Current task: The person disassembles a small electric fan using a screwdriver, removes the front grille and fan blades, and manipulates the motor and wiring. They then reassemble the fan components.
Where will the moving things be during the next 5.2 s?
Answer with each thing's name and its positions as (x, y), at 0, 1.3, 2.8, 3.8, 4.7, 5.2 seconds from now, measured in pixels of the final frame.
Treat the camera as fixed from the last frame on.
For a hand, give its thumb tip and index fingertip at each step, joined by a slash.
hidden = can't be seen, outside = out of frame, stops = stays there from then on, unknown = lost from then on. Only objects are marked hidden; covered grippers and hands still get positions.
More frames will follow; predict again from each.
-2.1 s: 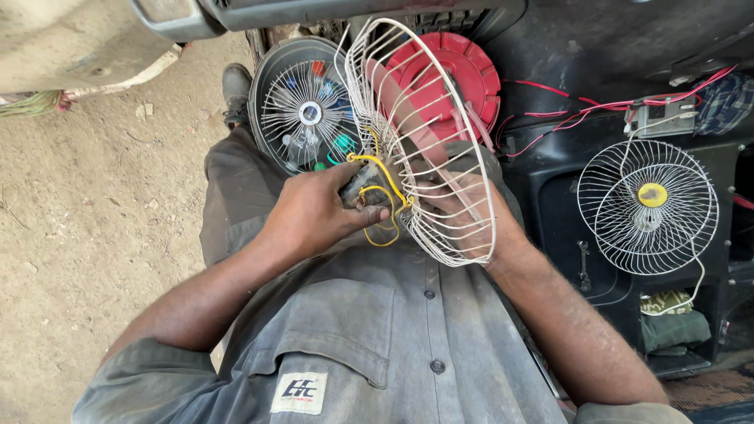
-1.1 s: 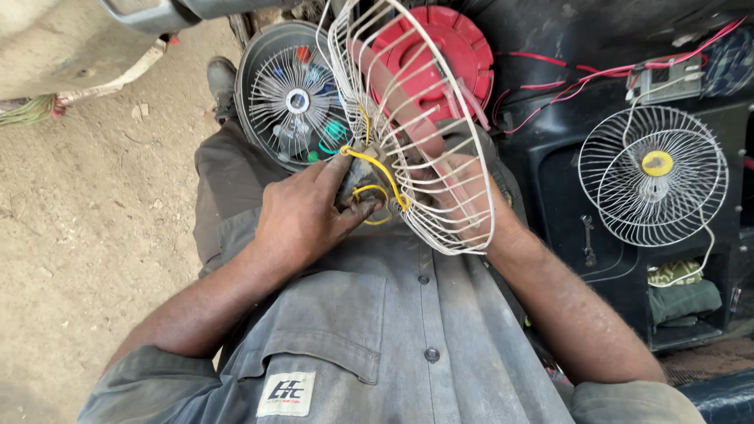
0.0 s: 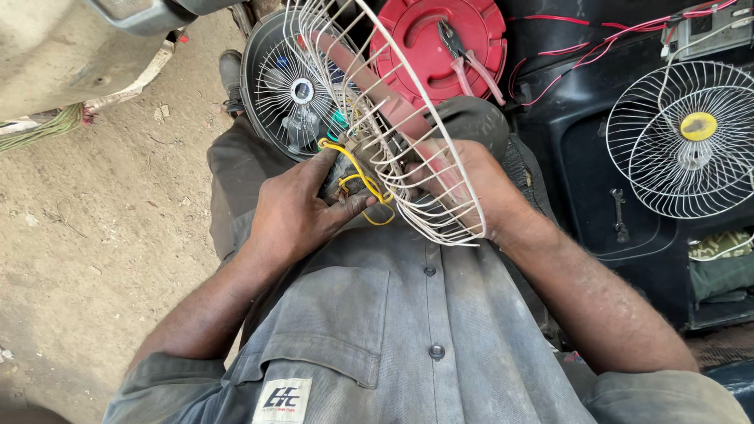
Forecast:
fan motor with white rear grille and yellow wires: (377, 144) (371, 146) (360, 145) (364, 148) (367, 161) (352, 176)
pink three-blade fan propeller: (403, 118) (394, 117) (394, 125) (396, 125) (402, 134) (393, 147)
left hand: (369, 202)/(340, 154) (359, 204)/(338, 161) (363, 204)/(334, 152) (360, 206)/(336, 148) (351, 208)/(338, 149) (342, 221)/(328, 159)
right hand: (419, 148)/(406, 169) (407, 150)/(391, 165) (397, 158)/(386, 166) (403, 152)/(394, 173) (403, 167)/(394, 175) (396, 193)/(391, 190)

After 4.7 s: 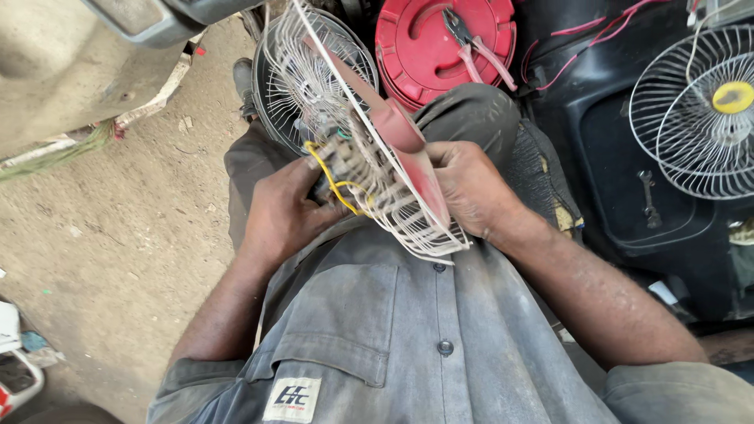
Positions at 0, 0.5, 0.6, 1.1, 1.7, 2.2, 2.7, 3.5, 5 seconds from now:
fan motor with white rear grille and yellow wires: (365, 159) (352, 175) (351, 178) (349, 183) (345, 186) (335, 188) (331, 191) (339, 172) (360, 162)
pink three-blade fan propeller: (398, 130) (391, 144) (388, 146) (381, 154) (381, 157) (365, 161) (361, 168) (349, 152) (364, 132)
left hand: (353, 207)/(336, 150) (345, 221)/(327, 160) (342, 223)/(327, 164) (341, 231)/(320, 178) (338, 237)/(310, 183) (325, 247)/(303, 192) (317, 248)/(294, 190) (319, 237)/(318, 192) (339, 200)/(345, 176)
right hand: (402, 163)/(394, 172) (397, 189)/(393, 187) (395, 193)/(391, 189) (390, 198)/(388, 193) (381, 199)/(377, 196) (379, 202)/(378, 204) (371, 203)/(368, 205) (420, 140)/(416, 138) outside

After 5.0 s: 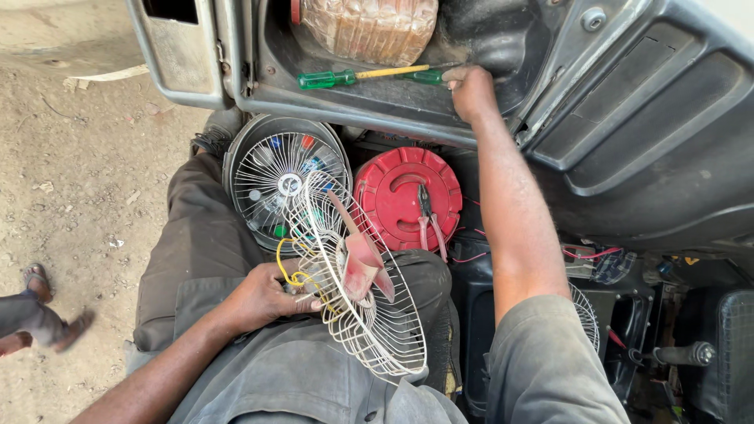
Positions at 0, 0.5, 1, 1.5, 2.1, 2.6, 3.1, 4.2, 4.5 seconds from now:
fan motor with white rear grille and yellow wires: (348, 280) (343, 277) (342, 277) (341, 276) (340, 271) (328, 264) (334, 271) stops
pink three-blade fan propeller: (362, 259) (356, 257) (354, 256) (353, 253) (349, 254) (344, 246) (344, 251) (350, 241) (356, 245)
small pink ring: hidden (460, 89) (450, 103) (364, 79) (364, 79) hidden hidden hidden hidden
left hand: (318, 306)/(325, 282) (314, 304)/(317, 279) (313, 303)/(316, 280) (312, 300)/(315, 275) (308, 301)/(311, 276) (305, 295)/(310, 271) (305, 303)/(309, 280) (308, 292)/(311, 266) (314, 292)/(320, 255)
right hand: (453, 82)/(446, 76) (481, 97)/(468, 88) (483, 106)/(461, 99) (436, 95)/(425, 86) (470, 91)/(464, 79) (472, 155)/(466, 151) (434, 77)/(449, 75) (437, 136)/(443, 128) (407, 247)/(405, 213)

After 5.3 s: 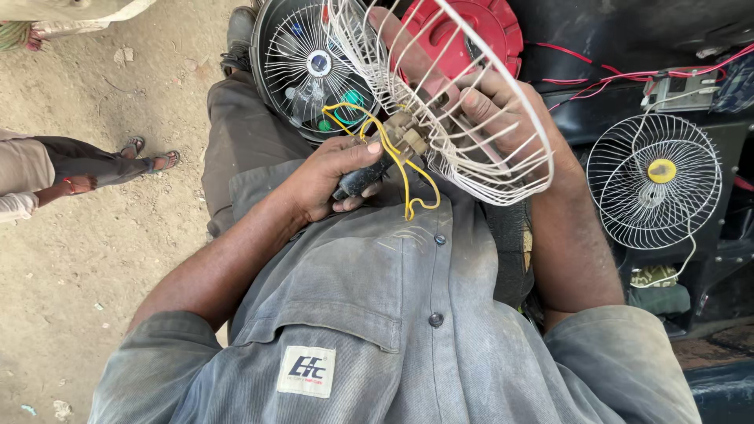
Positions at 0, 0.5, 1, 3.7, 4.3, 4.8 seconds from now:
fan motor with white rear grille and yellow wires: (430, 118) (437, 116) (563, 107) (545, 120) (538, 118) (522, 169)
pink three-blade fan propeller: (434, 82) (437, 85) (598, 63) (574, 91) (568, 95) hidden
left hand: (375, 144)/(386, 165) (385, 147)/(389, 176) (507, 108)/(509, 109) unknown
right hand: (467, 97)/(446, 93) (486, 97)/(447, 73) (606, 71)/(577, 43) (587, 103)/(562, 94) (589, 102)/(560, 84) (565, 117)/(549, 96)

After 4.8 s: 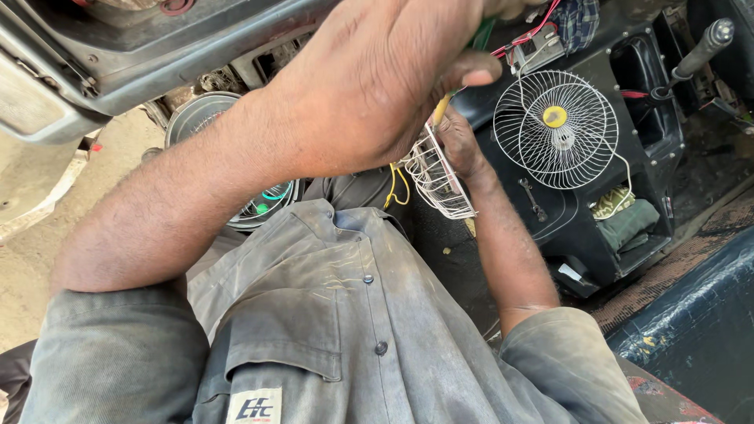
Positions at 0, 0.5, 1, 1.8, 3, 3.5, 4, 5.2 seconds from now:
fan motor with white rear grille and yellow wires: (434, 177) (438, 194) (431, 185) (430, 190) (500, 174) (453, 171) (445, 188) (449, 193)
green-handled screwdriver with yellow shaft: (454, 82) (476, 121) (417, 57) hidden hidden hidden hidden (489, 13)
left hand: (461, 79)/(481, 10) (459, 151)/(510, 82) (411, 97)/(457, 49) (500, 61)/(535, 57) unknown
right hand: (441, 120)/(424, 109) (433, 121)/(416, 118) (430, 114)/(421, 134) (427, 119)/(413, 120) (366, 106)/(360, 100) (395, 99)/(386, 94) (462, 94)/(442, 92) (486, 98)/(463, 90)

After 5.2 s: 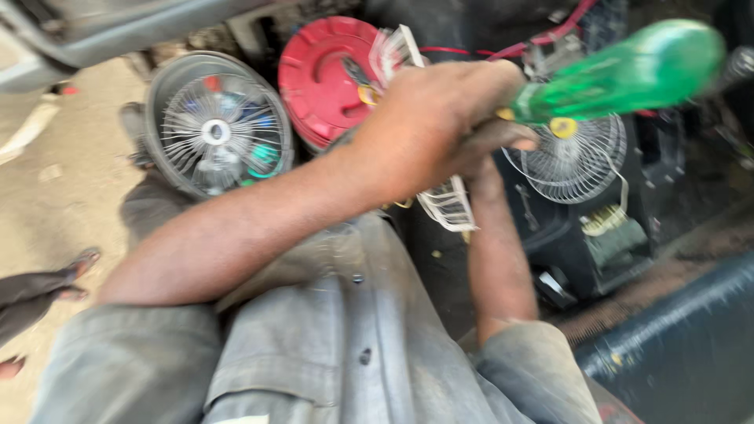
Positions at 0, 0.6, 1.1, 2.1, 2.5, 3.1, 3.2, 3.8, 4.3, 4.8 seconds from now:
fan motor with white rear grille and yellow wires: (442, 200) (426, 141) (420, 133) (412, 206) (403, 213) (367, 204) (379, 201) (379, 198) (329, 213) (271, 207)
pink three-blade fan propeller: hidden (442, 106) (438, 95) (439, 170) (434, 174) (465, 190) (467, 178) (455, 169) (423, 135) (416, 39)
green-handled screwdriver with yellow shaft: (583, 85) outside (34, 7) stops
left hand: (541, 143)/(511, 94) outside (301, 28)/(297, 12) (361, 236)/(368, 188) (352, 237)/(360, 192) (334, 233)/(327, 190) (336, 232)/(331, 189) (346, 230)/(339, 189) (315, 252)/(299, 205) (276, 246)/(249, 202)
right hand: (496, 107)/(473, 94) (460, 111)/(435, 101) (456, 105)/(431, 95) (432, 231)/(417, 177) (431, 234)/(415, 182) (487, 216)/(458, 170) (482, 208)/(458, 169) (425, 169)/(404, 117) (453, 156)/(407, 92) (441, 49)/outside

